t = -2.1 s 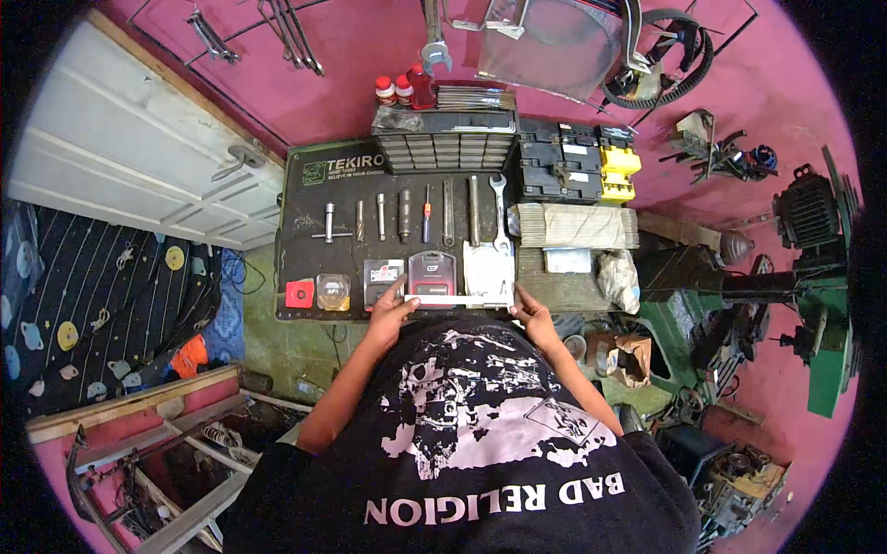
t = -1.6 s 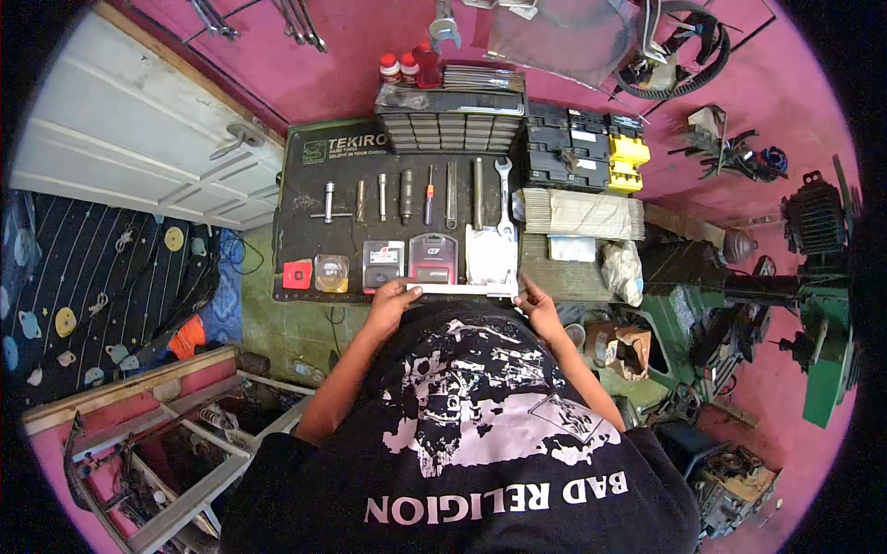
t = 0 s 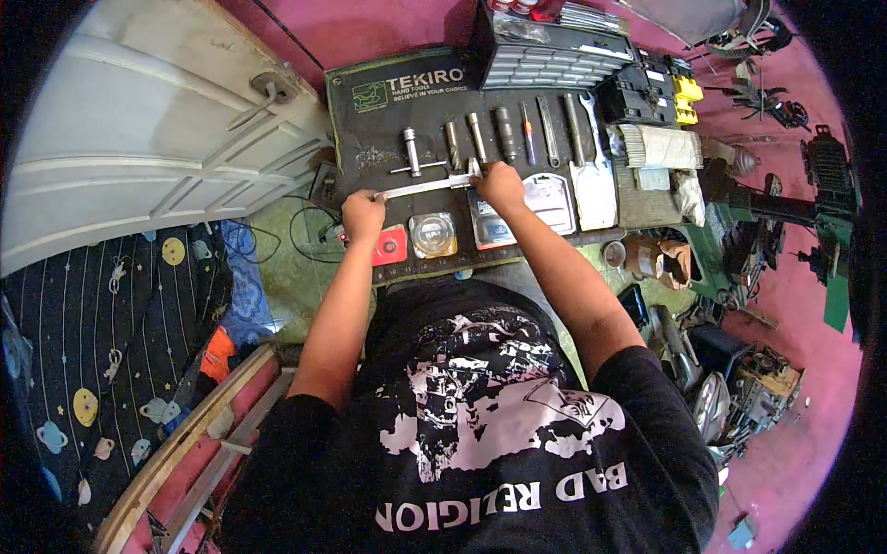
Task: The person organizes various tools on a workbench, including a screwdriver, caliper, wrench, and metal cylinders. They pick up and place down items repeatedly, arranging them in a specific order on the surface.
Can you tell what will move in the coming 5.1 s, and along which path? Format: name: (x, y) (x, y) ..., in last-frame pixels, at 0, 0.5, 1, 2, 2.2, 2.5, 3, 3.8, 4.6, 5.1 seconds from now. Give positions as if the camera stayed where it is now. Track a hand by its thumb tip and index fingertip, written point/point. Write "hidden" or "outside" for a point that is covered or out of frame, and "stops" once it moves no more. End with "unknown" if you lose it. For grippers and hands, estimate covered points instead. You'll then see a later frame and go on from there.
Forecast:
silver vernier caliper: (431, 186) (428, 185) (428, 186) (466, 203) (465, 151) (434, 138) (431, 194) (415, 114) (413, 116) (438, 102)
left hand: (385, 193)/(376, 194) (386, 199)/(375, 187) (384, 201)/(380, 188) (430, 258)/(421, 250) (470, 231)/(459, 225) (475, 211)/(469, 207) (381, 197)/(381, 181) (377, 127)/(369, 130) (374, 131)/(355, 127) (397, 108)/(384, 110)
right hand: (473, 179)/(487, 177) (483, 180)/(483, 178) (473, 191)/(483, 177) (497, 190)/(492, 166) (485, 150)/(488, 96) (465, 194)/(466, 183) (471, 208)/(472, 199) (455, 108)/(458, 109) (446, 108)/(449, 110) (479, 111)/(481, 109)

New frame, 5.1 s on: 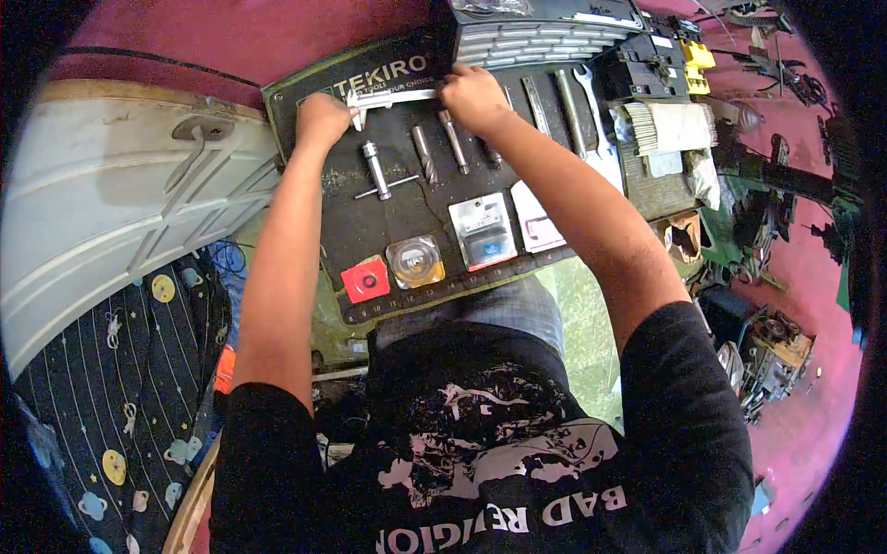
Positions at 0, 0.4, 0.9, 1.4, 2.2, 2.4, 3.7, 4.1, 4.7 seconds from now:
silver vernier caliper: (403, 97) (424, 89) (436, 91) (436, 91) (443, 90) (452, 86) stops
left hand: (357, 111)/(343, 115) (380, 107)/(363, 108) (381, 111)/(365, 104) (382, 120)/(382, 92) (382, 107)/(385, 85) (401, 111)/(390, 86) (504, 121)/(510, 96) (520, 132)/(529, 107) (524, 133)/(531, 109)
right hand: (454, 101)/(457, 98) (469, 92)/(472, 92) (508, 83)/(510, 83) (520, 84)/(522, 87) (518, 81)/(514, 76) (538, 104)/(536, 89) (530, 160)/(533, 135) (536, 164)/(535, 142) (539, 161)/(540, 138)

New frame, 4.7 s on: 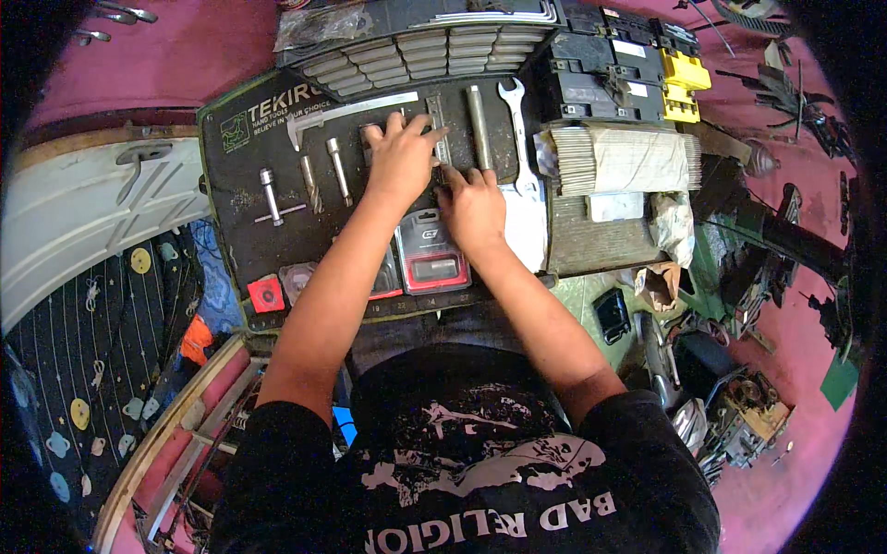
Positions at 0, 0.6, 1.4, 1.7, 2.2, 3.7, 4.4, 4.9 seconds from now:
long steel rod: (481, 127) (479, 125) (479, 126) (477, 129) (458, 138) stops
left hand: (432, 158)/(443, 130) (486, 156)/(489, 125) (486, 155)/(486, 127) (497, 161)/(490, 119) (463, 169)/(446, 132) (284, 288)/(280, 273) (460, 203)/(458, 177) (493, 132)/(506, 126)
right hand: (447, 191)/(451, 164) (478, 182)/(493, 158) (478, 183)/(492, 160) (500, 190)/(513, 171) (518, 198)/(524, 178) (465, 306)/(482, 282) (505, 203)/(525, 175) (499, 193)/(512, 168)

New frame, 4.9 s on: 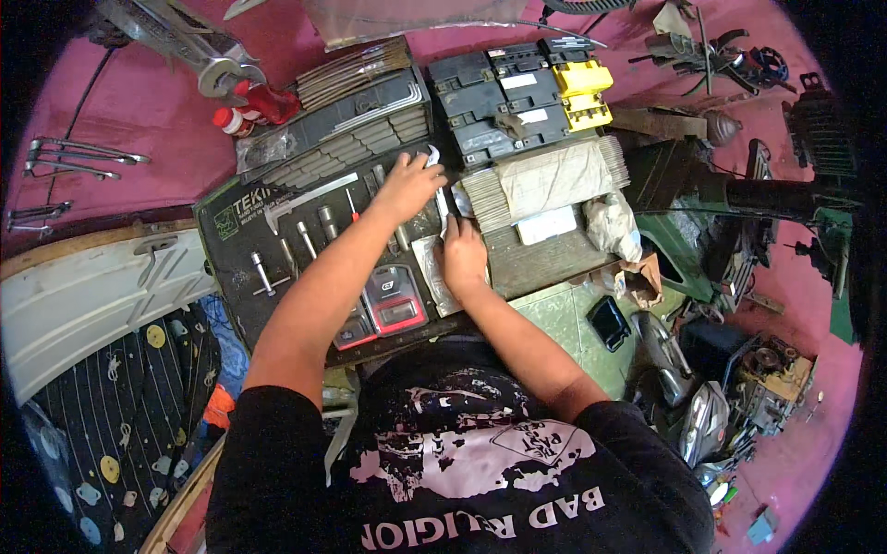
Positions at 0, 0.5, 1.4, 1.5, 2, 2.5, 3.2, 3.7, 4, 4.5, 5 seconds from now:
T-handle tap wrench: (263, 276) (263, 276) (263, 276) (263, 276) (263, 276) (263, 276) (264, 273) (256, 274) (245, 279) stops
flat steel feeler gauge: (376, 188) (376, 188) (376, 188) (376, 188) (385, 207) (381, 215) stops
long steel rod: (384, 181) (384, 181) (394, 202) stops
left hand: (429, 189)/(440, 180) (417, 190)/(429, 177) (395, 214)/(393, 190) (393, 220)/(390, 195) (388, 223)/(393, 201) (286, 276)/(267, 256) (267, 286)/(271, 281) (258, 287)/(259, 275) (259, 288)/(254, 271) (306, 243)/(297, 248) (293, 248)/(286, 252)
right hand: (446, 240)/(453, 216) (439, 234)/(447, 212) (410, 242)/(418, 217) (410, 240)/(417, 216) (404, 256)/(404, 233) (343, 287)/(339, 270) (289, 276)/(293, 273) (282, 275)/(280, 267) (309, 274)/(310, 255) (310, 266)/(312, 257) (300, 270)/(304, 259)

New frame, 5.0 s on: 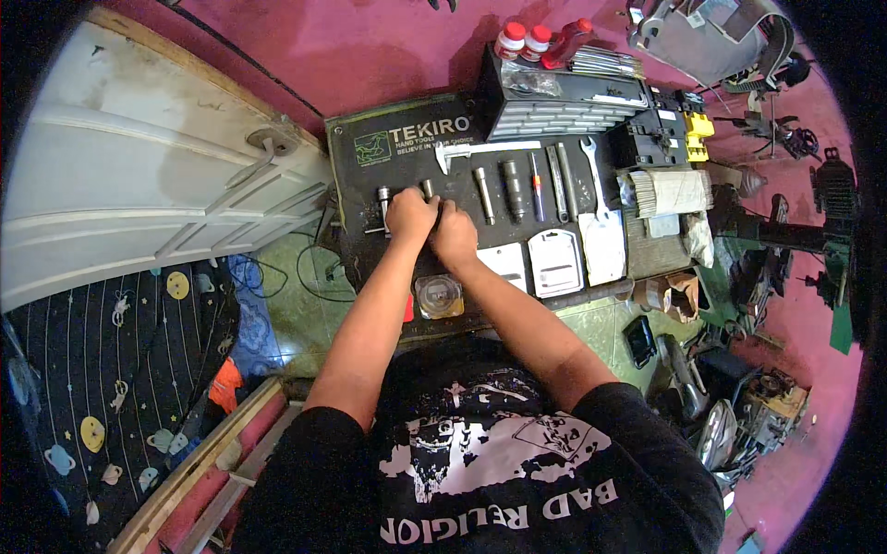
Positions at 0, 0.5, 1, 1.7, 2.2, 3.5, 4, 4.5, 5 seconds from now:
chrome socket extension bar: (485, 195) (485, 195) (485, 195) (485, 195) (462, 197) stops
thick dark metal cylinder: (514, 190) (514, 190) (514, 190) (514, 190) (514, 190) (512, 183) (492, 187) stops
left hand: (437, 197)/(423, 201) (438, 198)/(425, 202) (437, 197)/(422, 201) (477, 191)/(460, 187) (465, 200)/(449, 195) (513, 186)/(494, 187) (498, 191)/(478, 194) (493, 190)/(473, 189) (536, 183)/(522, 183)
right hand: (439, 223)/(445, 213) (437, 224)/(446, 215) (438, 230)/(446, 220) (488, 223)/(497, 218) (465, 229)/(472, 223) (513, 219)/(521, 210) (492, 228)/(499, 215) (488, 224)/(498, 210) (529, 218)/(534, 212)

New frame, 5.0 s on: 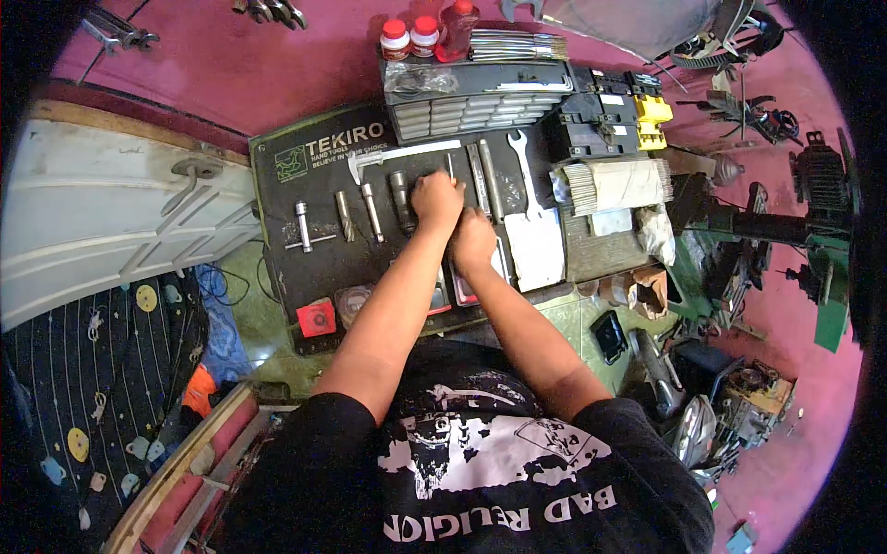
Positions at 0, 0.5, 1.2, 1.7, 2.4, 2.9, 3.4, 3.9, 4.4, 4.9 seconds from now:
red and blue screwdriver: (455, 187) (433, 190) (440, 179) stops
flat steel feeler gauge: (478, 180) (478, 180) (478, 180) (477, 183) (463, 188) stops
left hand: (462, 185)/(448, 185) (440, 191)/(430, 192) (459, 184)/(452, 170) (474, 192)/(474, 179) (461, 194)/(462, 178) (460, 195)/(458, 179) (492, 188)/(483, 166) (448, 190)/(449, 165) (451, 188)/(454, 167) (458, 189)/(461, 168)
right hand: (458, 222)/(464, 215) (440, 227)/(445, 221) (467, 218)/(476, 200) (470, 230)/(472, 206) (467, 226)/(468, 203) (470, 221)/(474, 206) (486, 215)/(498, 216) (475, 219)/(495, 197) (472, 223)/(473, 205) (469, 223)/(476, 207)

